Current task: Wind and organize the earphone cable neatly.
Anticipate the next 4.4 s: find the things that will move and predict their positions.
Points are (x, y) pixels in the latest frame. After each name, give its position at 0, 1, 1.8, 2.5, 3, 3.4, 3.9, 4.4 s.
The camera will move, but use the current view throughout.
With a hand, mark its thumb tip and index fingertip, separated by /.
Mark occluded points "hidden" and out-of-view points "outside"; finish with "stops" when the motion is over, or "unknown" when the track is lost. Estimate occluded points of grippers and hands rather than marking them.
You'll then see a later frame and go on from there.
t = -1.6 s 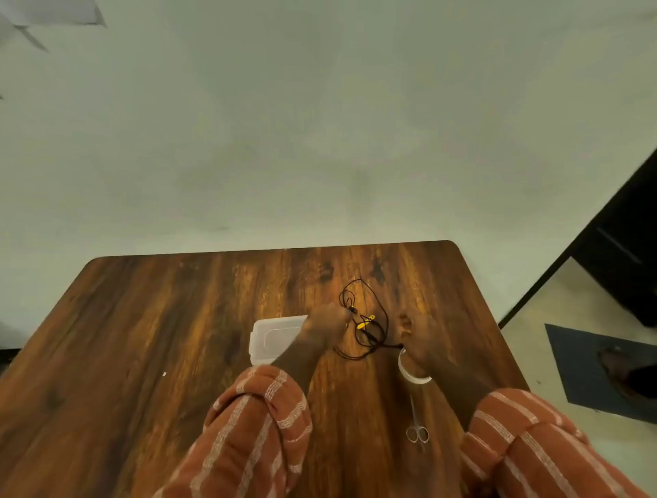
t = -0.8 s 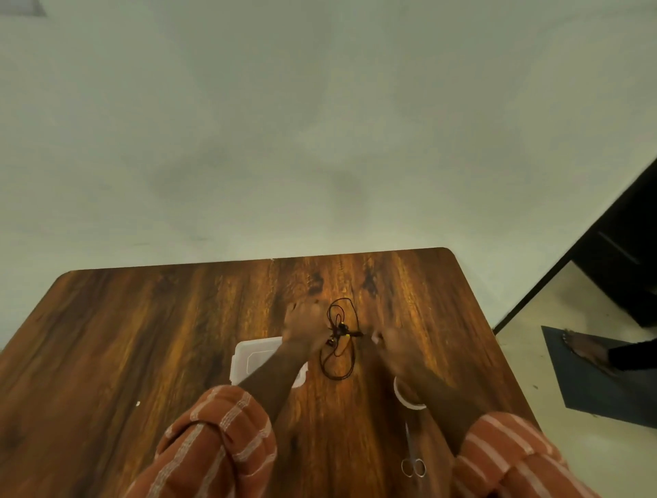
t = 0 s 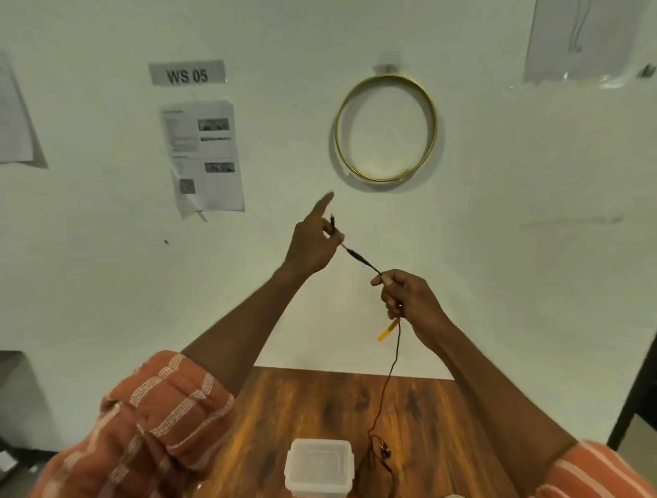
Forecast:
black earphone cable with yellow tag: (393, 318) (366, 305) (331, 300) (354, 293) (367, 307) (360, 287) (360, 285) (337, 279)
left hand: (343, 237)/(338, 203) (337, 231)/(328, 202) (311, 201)/(312, 194) (323, 230)/(340, 237) (350, 308)/(355, 299) (340, 261)/(361, 267) (357, 267)/(361, 261) (315, 224)/(328, 237)
right hand: (382, 281)/(371, 288) (376, 310)/(362, 307) (366, 338)/(353, 345) (360, 330)/(351, 338) (396, 292)/(390, 307) (372, 297)/(367, 316) (389, 291)/(376, 296) (367, 340)/(359, 343)

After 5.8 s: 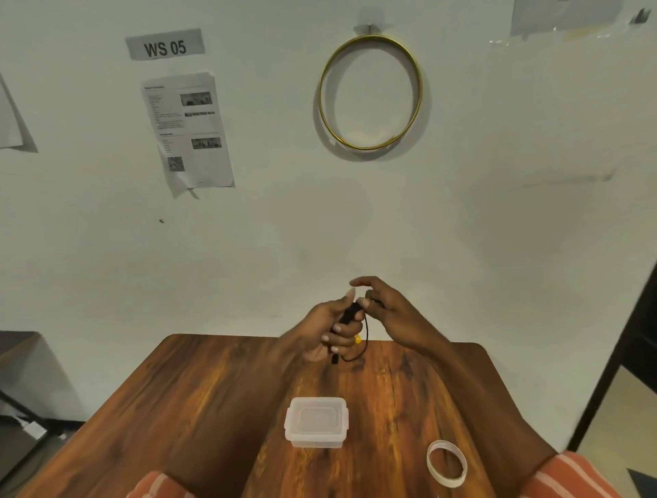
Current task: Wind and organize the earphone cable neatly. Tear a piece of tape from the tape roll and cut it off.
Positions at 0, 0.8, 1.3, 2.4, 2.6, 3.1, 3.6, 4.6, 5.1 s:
black earphone cable with yellow tag: (349, 327) (352, 405) (352, 484) (354, 469) (361, 465) (350, 478) stops
roll of white masking tape: (447, 463) (447, 463) (447, 463) (447, 463) (440, 454) (369, 389) (333, 362) (359, 369) (355, 356)
left hand: (355, 292)/(359, 321) (344, 392)/(359, 393) (341, 481)/(344, 476) (336, 462)/(337, 462) (356, 447)/(357, 450) (354, 383)/(359, 360) (321, 354)/(325, 348) (344, 355)/(350, 346) (360, 369)/(364, 369)
right hand: (360, 296)/(349, 289) (363, 381)/(355, 394) (364, 482)/(362, 479) (451, 482)/(457, 456) (445, 474)/(439, 460) (377, 379)/(371, 383) (343, 361)/(337, 359) (364, 360)/(357, 356) (372, 364)/(366, 349)

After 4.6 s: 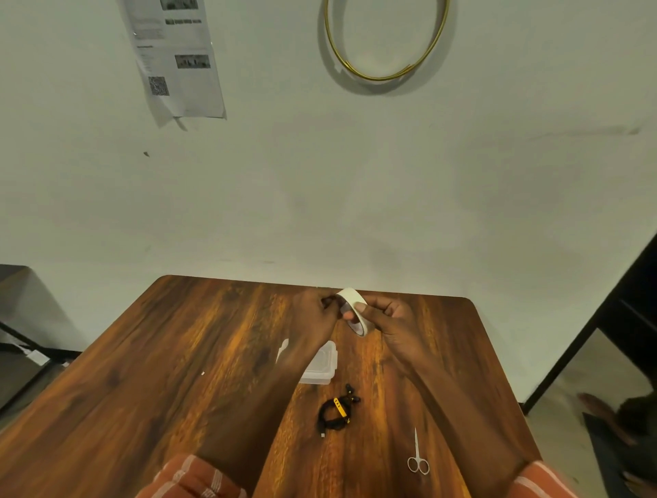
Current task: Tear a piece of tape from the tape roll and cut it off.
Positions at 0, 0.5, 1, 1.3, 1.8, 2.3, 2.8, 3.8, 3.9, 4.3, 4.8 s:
roll of white masking tape: (353, 311) (350, 299) (359, 311) (359, 317) (355, 311) (373, 321) (370, 314) (360, 315) stops
left hand: (337, 299)/(344, 291) (353, 313)/(357, 313) (340, 300)/(350, 278) (340, 301)/(347, 287) (338, 306)/(350, 284) (358, 321)/(367, 297) (364, 315)/(364, 296) (363, 321)/(357, 267) (365, 322)/(359, 266) (361, 317)/(353, 263) (363, 322)/(357, 267)
right hand: (358, 304)/(351, 300) (366, 308)/(361, 293) (363, 305)/(359, 305) (365, 303)/(358, 304) (362, 311)/(357, 302) (387, 301)/(375, 302) (376, 307)/(370, 311) (372, 315)/(362, 313) (369, 312)/(361, 314) (372, 320)/(360, 309) (370, 320)/(359, 313)

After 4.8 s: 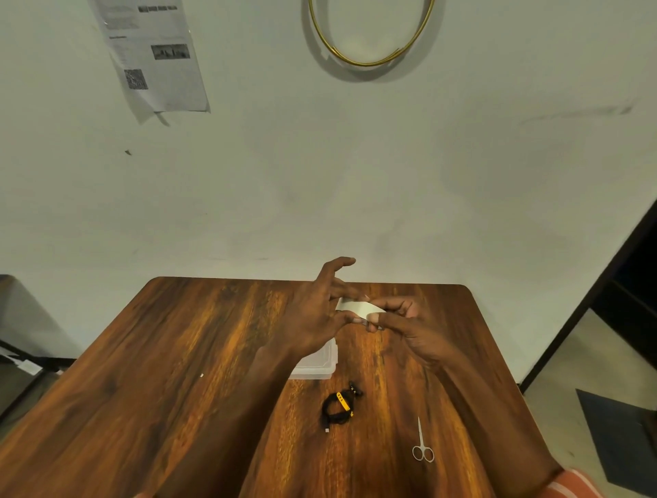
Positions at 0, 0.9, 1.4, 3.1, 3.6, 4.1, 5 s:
roll of white masking tape: (360, 312) (361, 315) (365, 308) (349, 363) (350, 363) (351, 363) (368, 328)
small metal scissors: (422, 444) (422, 444) (422, 444) (422, 444) (435, 436) (447, 428) (354, 354)
piece of white masking tape: hidden hidden hidden (331, 335) (329, 337) (328, 339) (339, 314)
left hand: (364, 318)/(355, 262) (363, 317)/(351, 259) (353, 309)/(356, 298) (325, 328)/(326, 332) unknown
right hand: (371, 315)/(360, 308) (369, 312)/(362, 308) (366, 309)/(356, 298) (406, 454)/(410, 430) unknown

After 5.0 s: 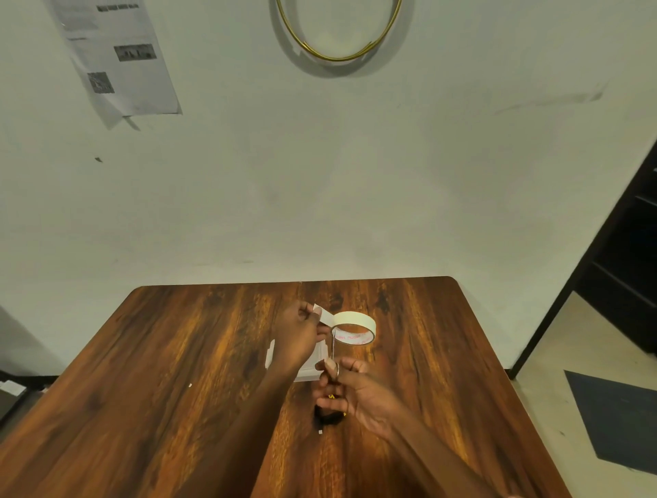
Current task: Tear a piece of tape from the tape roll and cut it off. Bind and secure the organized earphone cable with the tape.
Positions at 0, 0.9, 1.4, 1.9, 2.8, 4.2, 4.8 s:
black earphone cable with yellow tag: (328, 414) (328, 414) (328, 414) (328, 414) (328, 414) (338, 400) (353, 397)
roll of white masking tape: (353, 328) (358, 316) (353, 357) (348, 394) (404, 392) (412, 399) (412, 399)
small metal scissors: (334, 359) (342, 348) (396, 427) (398, 453) stops
piece of white masking tape: (323, 315) (325, 307) (326, 340) (328, 368) (326, 364) (405, 444) (362, 409)
right hand: (322, 368)/(316, 370) (328, 347)/(321, 351) (394, 428)/(399, 422) (400, 451)/(407, 441) (392, 410)/(399, 396) (403, 447)/(402, 453) (360, 410)/(363, 414)

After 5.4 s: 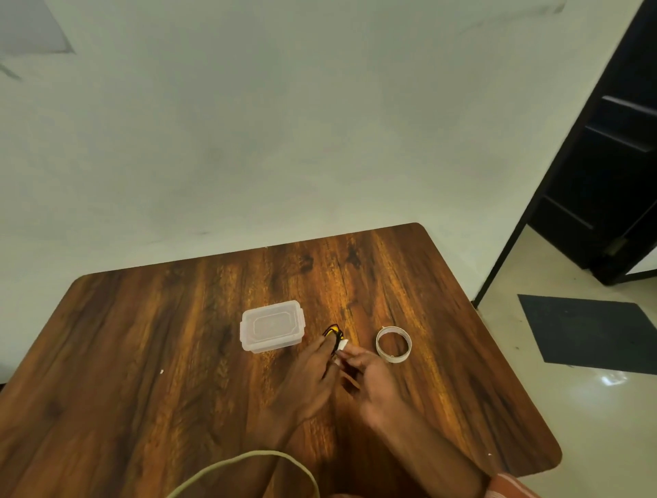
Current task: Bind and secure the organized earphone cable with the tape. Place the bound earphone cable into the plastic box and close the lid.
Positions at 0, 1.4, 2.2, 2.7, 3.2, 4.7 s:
black earphone cable with yellow tag: (333, 340) (344, 322) (318, 321) (298, 300) (284, 294) (326, 336)
piece of white masking tape: (342, 346) (337, 297) (313, 298) (302, 274) (288, 274) (329, 312)
clear plastic box with lid: (272, 327) (272, 327) (272, 327) (272, 327) (272, 327) (304, 368)
left hand: (338, 353)/(339, 331) (332, 310)/(347, 286) (307, 303)/(309, 306) (285, 287)/(292, 271) (263, 308)/(257, 293) (304, 404)/(288, 333)
right hand: (348, 361)/(337, 349) (342, 299)/(346, 295) (312, 296)/(319, 307) (304, 271)/(298, 286) (293, 270)/(296, 285) (334, 312)/(328, 326)

